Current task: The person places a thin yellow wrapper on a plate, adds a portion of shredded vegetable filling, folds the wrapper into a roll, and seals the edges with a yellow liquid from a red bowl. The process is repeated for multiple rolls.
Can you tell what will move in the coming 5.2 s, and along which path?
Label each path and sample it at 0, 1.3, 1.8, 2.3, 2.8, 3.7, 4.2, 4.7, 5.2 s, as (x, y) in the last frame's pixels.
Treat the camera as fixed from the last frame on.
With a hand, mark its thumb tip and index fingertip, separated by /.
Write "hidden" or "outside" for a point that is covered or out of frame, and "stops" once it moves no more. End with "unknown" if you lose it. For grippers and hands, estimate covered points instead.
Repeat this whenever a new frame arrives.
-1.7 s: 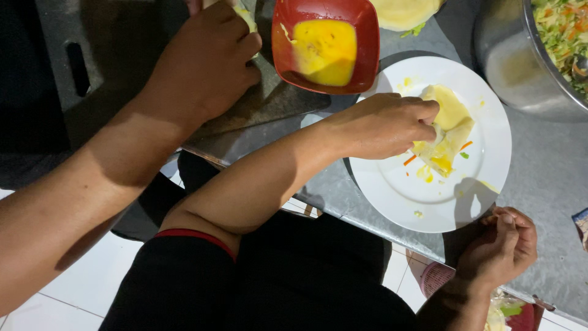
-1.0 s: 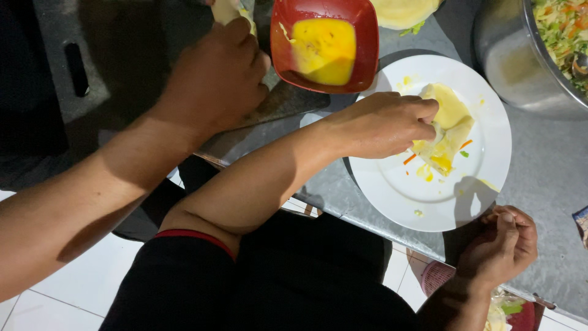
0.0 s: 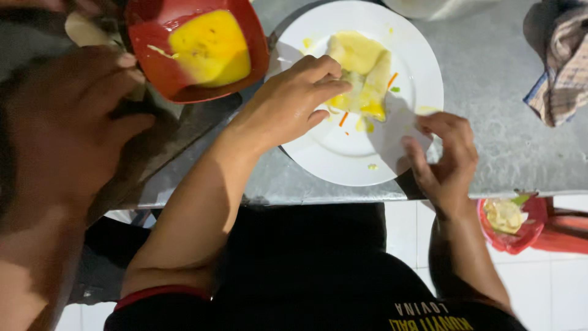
thin yellow wrapper: (360, 75) (363, 90) (360, 87) (357, 88) (377, 89) (377, 89) (377, 89) (377, 81) (362, 91)
left hand: (326, 117)/(350, 88) (332, 116)/(352, 96) (339, 88)/(355, 69) (344, 80)/(358, 59) (293, 32)/(311, 2) (341, 96)/(363, 58) (398, 218)/(425, 215) (355, 76)/(368, 44) (346, 95)/(355, 77)
right hand: (412, 138)/(422, 121) (370, 123)/(372, 97) (377, 97)/(373, 81) (376, 95)/(371, 84) (426, 78)/(420, 68) (431, 94)/(434, 73) (461, 49)/(464, 50) (391, 96)/(391, 70) (382, 106)/(378, 73)

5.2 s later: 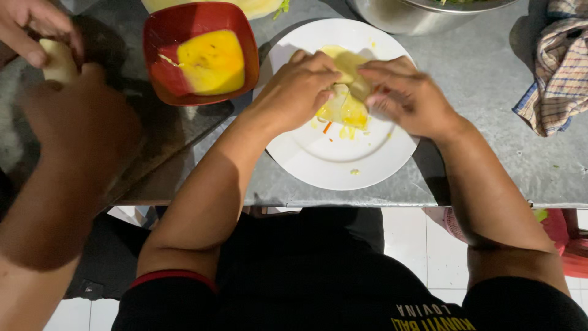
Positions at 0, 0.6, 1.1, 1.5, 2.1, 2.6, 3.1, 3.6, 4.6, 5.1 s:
thin yellow wrapper: (345, 90) (353, 93) (356, 98) (356, 105) (351, 101) (344, 96) (347, 98) (353, 93) (348, 70) (352, 42)
portion of shredded vegetable filling: hidden hidden hidden (338, 110) (343, 109) (347, 101) (353, 98) (361, 93) (375, 99) hidden
left hand: (334, 96)/(342, 79) (339, 109)/(352, 100) (341, 115)/(337, 112) (313, 158)/(313, 150) (324, 119)/(312, 91) (331, 105)/(323, 88) (345, 76)/(344, 74) (351, 84)/(344, 66) (342, 43)/(351, 17) (348, 6)/outside
right hand: (368, 104)/(362, 74) (368, 122)/(366, 105) (394, 127)/(381, 123) (427, 122)/(404, 125) (357, 123)/(357, 88) (347, 119)/(346, 82) (352, 116)/(354, 73) (354, 113)/(357, 71) (377, 87)/(366, 73) unknown

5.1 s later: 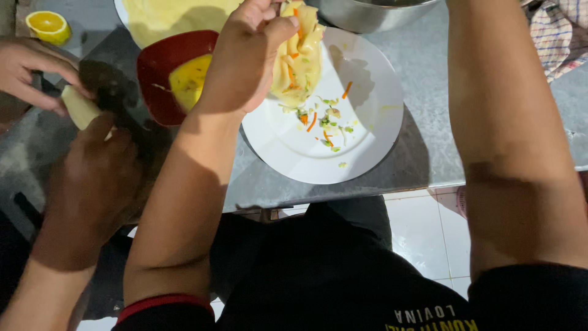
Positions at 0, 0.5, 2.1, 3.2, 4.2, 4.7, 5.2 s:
thin yellow wrapper: (298, 57) (315, 53) hidden hidden hidden hidden hidden
thin yellow wrapper: hidden hidden hidden outside hidden (307, 77) (333, 93)
left hand: (294, 25)/outside (311, 15)/(320, 4) (374, 126)/(389, 101) (336, 114)/(338, 106) (345, 102)/(345, 100) (264, 61)/(294, 44) (303, 69)/(323, 60)

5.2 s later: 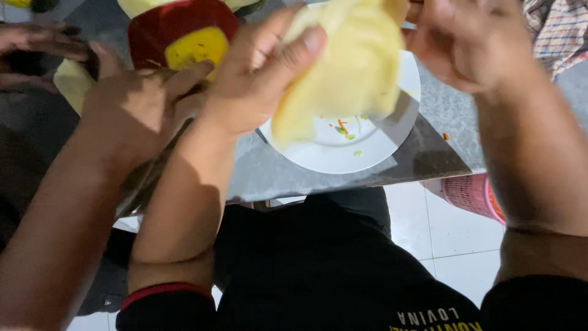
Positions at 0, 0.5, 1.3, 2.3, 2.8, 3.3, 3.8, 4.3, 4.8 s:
thin yellow wrapper: (340, 72) (376, 66) (369, 119) (322, 112) (323, 106) (308, 89) stops
portion of shredded vegetable filling: hidden hidden hidden hidden hidden hidden (341, 108) (322, 130) (343, 132)
left hand: (311, 43)/(333, 33) (236, 64)/(258, 47) (343, 127)/(347, 126) (308, 70)/(302, 58) (307, 56)/(305, 47) (272, 99)/(269, 84) (276, 115)/(274, 100) (328, 149)/(329, 108) (336, 149)/(340, 118)
right hand: (410, 14)/(395, 5) (340, 139)/(338, 125) (419, 134)/(401, 113) unknown

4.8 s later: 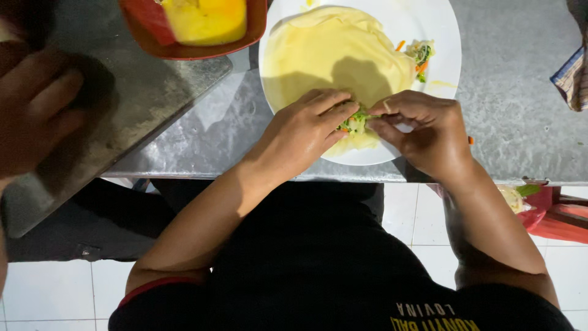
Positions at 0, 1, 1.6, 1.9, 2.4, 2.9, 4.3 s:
thin yellow wrapper: (336, 72) (336, 72) (327, 74) (328, 75) (342, 61) (340, 68) (321, 79)
portion of shredded vegetable filling: (355, 121) (338, 117) (334, 114) (336, 115) (346, 88) hidden hidden
left hand: (343, 139)/(353, 105) (312, 163)/(321, 147) (323, 150)/(322, 144) (323, 138)/(328, 115) (332, 98)/(328, 96) (330, 68)/(332, 40) (346, 96)/(354, 84)

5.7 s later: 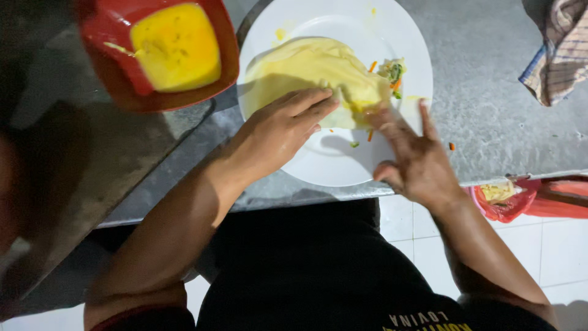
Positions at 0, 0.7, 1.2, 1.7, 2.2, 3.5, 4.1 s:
thin yellow wrapper: (317, 83) (329, 95) (255, 120) (255, 120) (271, 95) (290, 89) (283, 76)
left hand: (315, 131)/(337, 102) (283, 90)/(296, 63) (182, 213)/(183, 187) (211, 204)/(215, 183) (215, 201)/(218, 179) (271, 122)/(271, 89) (275, 153)/(290, 123)
right hand: (368, 176)/(380, 111) (388, 90)/(343, 36) (137, 61)/(164, 46) (247, 182)/(258, 114) (270, 77)/(263, 56) (267, 49)/(257, 46) (279, 80)/(282, 51)

